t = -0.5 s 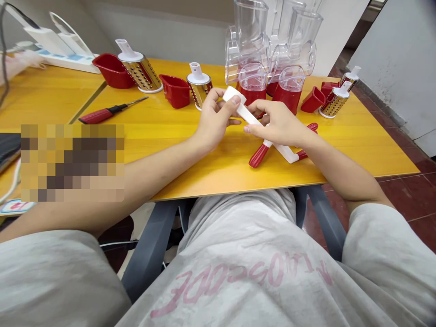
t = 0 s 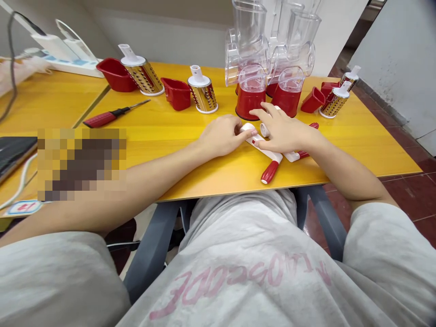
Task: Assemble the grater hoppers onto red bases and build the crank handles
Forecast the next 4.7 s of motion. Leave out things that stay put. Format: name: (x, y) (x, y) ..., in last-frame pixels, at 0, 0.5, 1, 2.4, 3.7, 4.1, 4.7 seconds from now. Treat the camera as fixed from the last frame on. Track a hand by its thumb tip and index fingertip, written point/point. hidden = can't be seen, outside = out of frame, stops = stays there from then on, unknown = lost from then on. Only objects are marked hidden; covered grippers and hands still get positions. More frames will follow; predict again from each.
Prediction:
white crank handle with red grip: (263, 146) (302, 144) (318, 142) (330, 141) stops
white crank handle with red grip: (286, 150) (299, 123) (304, 120) (315, 119) stops
clear grater hopper on red base: (250, 69) (250, 69) (250, 69) (249, 68) (243, 113) (243, 113) (245, 106)
left hand: (255, 130)/(239, 136) (252, 133)/(247, 133) (248, 135)/(247, 132) (251, 139)/(253, 137) (163, 65)/(231, 74) unknown
right hand: (255, 142)/(251, 115) (294, 146)/(283, 128) (307, 150)/(302, 117) (222, 4)/outside (181, 47)/(207, 48) (195, 49)/(213, 36) outside

